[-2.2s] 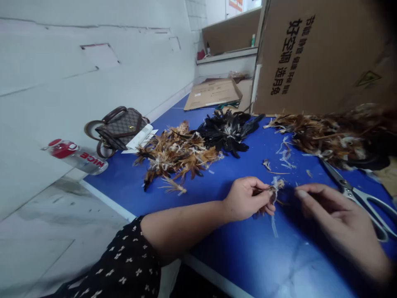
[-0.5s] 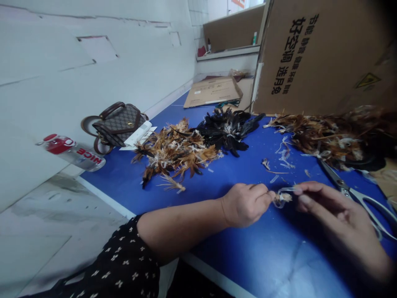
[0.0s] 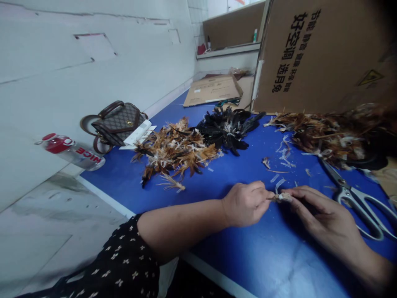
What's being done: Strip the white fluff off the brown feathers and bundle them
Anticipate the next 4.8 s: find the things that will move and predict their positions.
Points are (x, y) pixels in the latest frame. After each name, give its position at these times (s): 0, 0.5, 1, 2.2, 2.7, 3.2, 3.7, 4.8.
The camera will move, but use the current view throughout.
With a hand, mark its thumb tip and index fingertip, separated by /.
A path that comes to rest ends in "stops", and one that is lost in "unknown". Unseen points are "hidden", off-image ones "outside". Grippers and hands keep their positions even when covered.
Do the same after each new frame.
small brown feather bundle: (280, 198) (268, 187) (261, 178) (271, 208) (271, 207) (273, 212) (249, 182) (270, 218)
long dark brown feather bunch: hidden hidden hidden hidden hidden hidden (275, 256) (266, 267)
white binding string: (279, 187) (318, 180) (298, 191) (286, 175) stops
left hand: (269, 203)/(274, 200) (266, 191)/(264, 191) (271, 178)/(263, 184) (287, 200)/(280, 196) (286, 196)/(276, 194) (285, 199)/(277, 197) (255, 164)/(252, 173) (299, 214)/(284, 217)

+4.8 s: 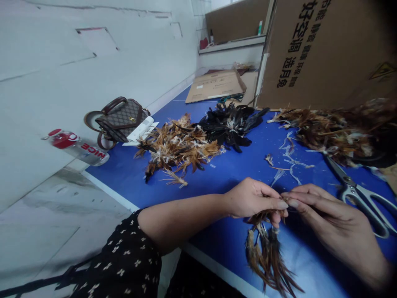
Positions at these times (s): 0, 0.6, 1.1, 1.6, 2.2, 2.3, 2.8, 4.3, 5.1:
small brown feather bundle: (273, 214) (269, 209) (271, 217) (272, 213) (281, 200) (280, 201) (274, 209) (268, 208) (268, 207)
left hand: (303, 210)/(287, 213) (294, 199)/(285, 203) (298, 207)/(288, 215) (294, 205)/(288, 211) (261, 168)/(249, 148) (270, 176)/(263, 154) (303, 206)/(283, 210) (289, 197)/(284, 204) (296, 198)/(283, 204)
right hand: (292, 203)/(283, 199) (288, 204)/(277, 186) (289, 202)/(287, 206) (289, 200)/(287, 206) (297, 192)/(295, 194) (294, 192)/(293, 195) (288, 198)/(283, 197) (288, 201)/(281, 194) (286, 203)/(276, 186)

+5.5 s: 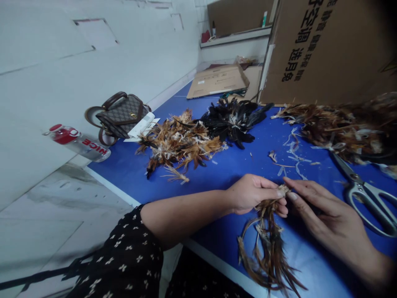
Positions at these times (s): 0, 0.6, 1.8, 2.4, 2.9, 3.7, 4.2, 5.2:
small brown feather bundle: (272, 203) (271, 213) (268, 179) (272, 198) (274, 196) (286, 197) (292, 217) (272, 184)
left hand: (298, 195)/(286, 201) (302, 207)/(287, 212) (280, 173)/(287, 180) (298, 191)/(283, 202) (289, 191)/(279, 201) (295, 198)/(286, 205) (279, 216)/(285, 224) (285, 183)/(284, 182)
right hand: (291, 198)/(281, 180) (291, 202)/(282, 197) (292, 198)/(291, 196) (296, 200)/(289, 183) (296, 201)/(289, 188) (296, 199)/(293, 200) (296, 209)/(295, 214) (279, 198)/(279, 199)

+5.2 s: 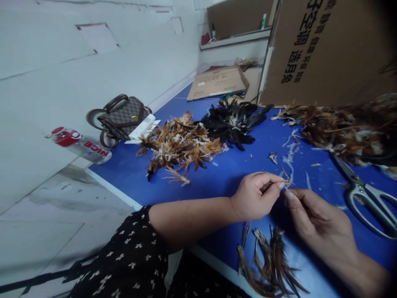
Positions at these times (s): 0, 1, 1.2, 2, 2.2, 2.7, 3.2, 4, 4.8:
small brown feather bundle: (273, 185) (277, 199) (278, 202) (275, 201) (273, 203) (280, 195) (280, 193) (273, 193) (277, 193)
left hand: (286, 185)/(285, 184) (279, 183)/(277, 182) (283, 193)/(288, 190) (288, 192)/(287, 186) (294, 196)/(288, 190) (293, 204)/(289, 193) (290, 200)/(276, 192) (278, 198)/(278, 199) (282, 193)/(287, 186)
right hand: (280, 200)/(279, 201) (288, 192)/(288, 193) unknown

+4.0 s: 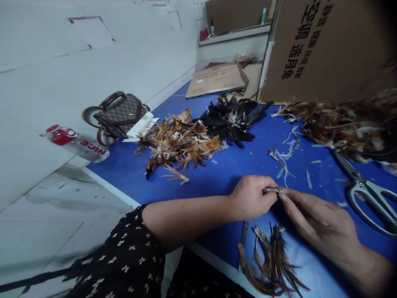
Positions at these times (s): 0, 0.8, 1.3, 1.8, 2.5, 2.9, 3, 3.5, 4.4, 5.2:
small brown feather bundle: (273, 190) (277, 191) (271, 195) (280, 193) (281, 191) (277, 189) (270, 185) (277, 192) (283, 210) (277, 219)
left hand: (278, 195)/(278, 196) (283, 190)/(288, 184) (291, 190)/(281, 175) (292, 194)/(302, 180) (285, 185)/(279, 180) (298, 196)/(286, 191) (298, 192)/(285, 188) (295, 186)/(281, 184) (297, 196)/(285, 194) (305, 216)/(283, 194)
right hand: (283, 202)/(277, 195) (285, 202)/(279, 196) (285, 205)/(274, 202) (286, 200)/(278, 196) (291, 194)/(286, 192) (286, 195)/(283, 194) (288, 195)/(284, 190) (284, 197)/(284, 189) (288, 195)/(283, 194) (301, 202)/(301, 207)

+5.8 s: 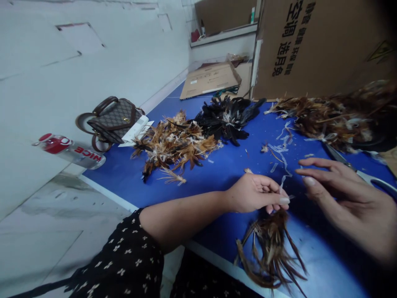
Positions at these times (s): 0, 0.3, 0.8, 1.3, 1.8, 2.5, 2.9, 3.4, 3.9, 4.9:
small brown feather bundle: (278, 219) (277, 213) (277, 211) (270, 210) (272, 201) (263, 184) (267, 196) (260, 198) (270, 207) (268, 199)
left hand: (306, 212)/(287, 200) (298, 204)/(283, 195) (292, 205)/(272, 192) (295, 204)/(276, 196) (284, 191)/(279, 197) (282, 187)/(262, 178) (278, 187)/(267, 183) (277, 174)/(269, 180) (289, 195)/(272, 192) (280, 175)/(284, 179)
right hand: (304, 186)/(297, 181) (292, 193)/(287, 191) (292, 202)/(286, 202) (284, 190)/(283, 190) (280, 194)/(277, 189) (287, 194)/(286, 190) (286, 201)/(286, 204) (291, 202)/(288, 216) unknown

